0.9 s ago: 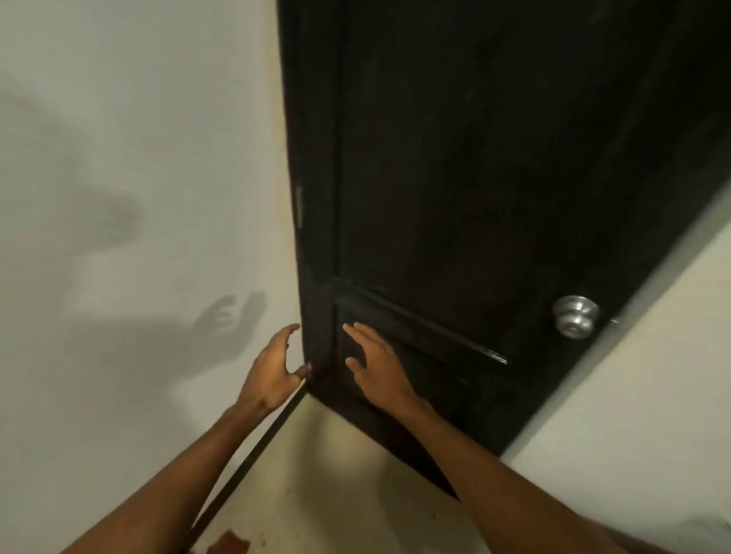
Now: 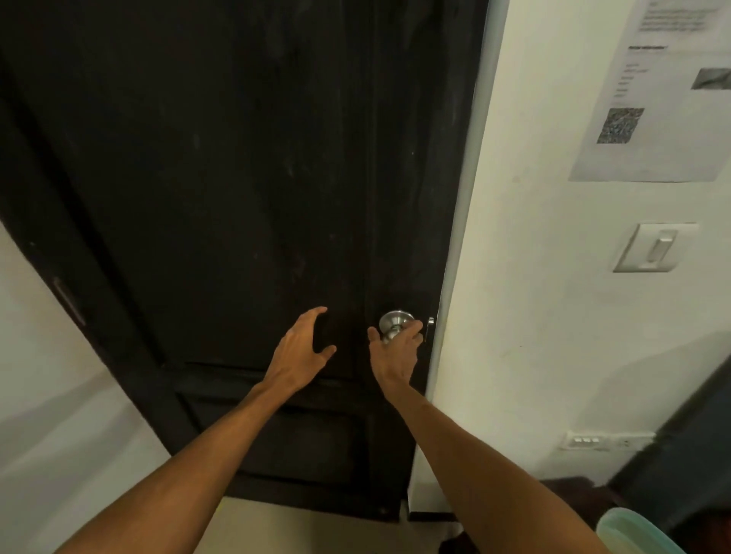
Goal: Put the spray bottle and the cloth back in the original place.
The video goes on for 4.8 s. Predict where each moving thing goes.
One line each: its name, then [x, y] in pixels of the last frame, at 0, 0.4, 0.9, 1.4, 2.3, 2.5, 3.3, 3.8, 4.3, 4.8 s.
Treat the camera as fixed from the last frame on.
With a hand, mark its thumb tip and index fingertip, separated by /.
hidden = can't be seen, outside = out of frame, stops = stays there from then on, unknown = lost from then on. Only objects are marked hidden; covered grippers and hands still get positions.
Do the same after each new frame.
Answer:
dark wooden door with silver knob: [274, 228] [281, 231] [281, 226] [279, 227] [281, 243] stops
left hand: [334, 350]/[323, 308] [332, 344]/[333, 316] [334, 328]/[335, 301] [321, 331]/[318, 296] [172, 403]/[144, 373] outside/[1, 542] outside outside outside outside
right hand: [370, 330]/[414, 321] [395, 311]/[407, 317] [396, 299]/[405, 304] [390, 300]/[411, 302] [225, 387]/[222, 353] [124, 526]/[107, 482] outside outside outside outside

